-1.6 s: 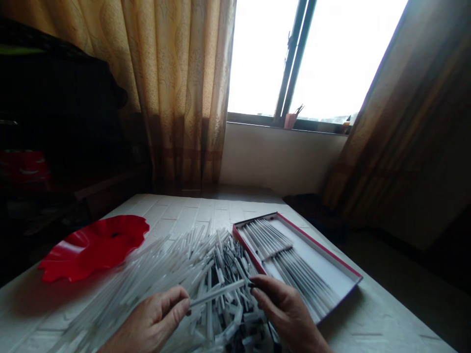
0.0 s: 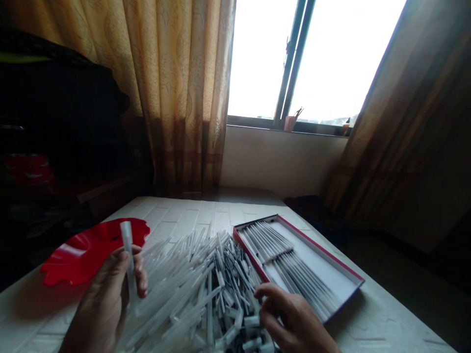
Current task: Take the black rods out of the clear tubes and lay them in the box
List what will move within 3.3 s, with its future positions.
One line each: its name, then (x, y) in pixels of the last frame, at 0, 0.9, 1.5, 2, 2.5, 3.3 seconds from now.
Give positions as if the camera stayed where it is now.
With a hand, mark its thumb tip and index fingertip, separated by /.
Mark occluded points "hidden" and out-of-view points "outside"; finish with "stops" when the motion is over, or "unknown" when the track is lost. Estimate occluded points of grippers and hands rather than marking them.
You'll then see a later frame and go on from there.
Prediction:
clear plastic tube: (130, 267) hidden hidden (204, 306) hidden hidden

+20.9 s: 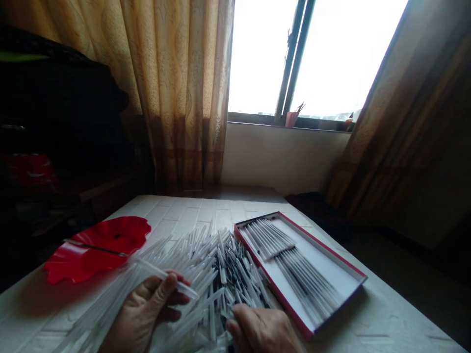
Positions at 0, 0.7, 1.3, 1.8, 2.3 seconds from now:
left hand: (174, 271)/(175, 280) (197, 294)/(193, 309) (172, 284)/(172, 287) unknown

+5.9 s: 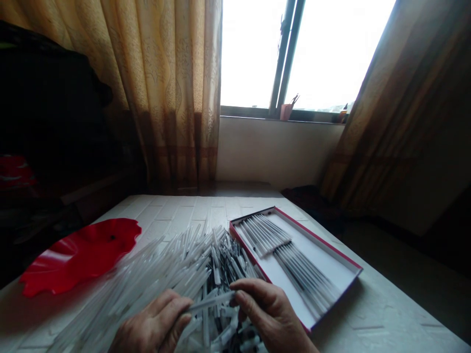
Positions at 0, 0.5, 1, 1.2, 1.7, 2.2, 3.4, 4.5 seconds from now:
clear plastic tube: (206, 302) (207, 304) (209, 302) (209, 299) (209, 300) (210, 298) (200, 292) (191, 290)
thin black rod: hidden hidden hidden hidden hidden hidden (231, 277) (243, 268)
right hand: (233, 293)/(226, 294) (236, 287)/(230, 298) (239, 285)/(229, 291) (239, 288)/(230, 288) (241, 284)/(232, 288) (242, 280)/(236, 292) (254, 275)/(246, 272) (272, 257)/(270, 262)

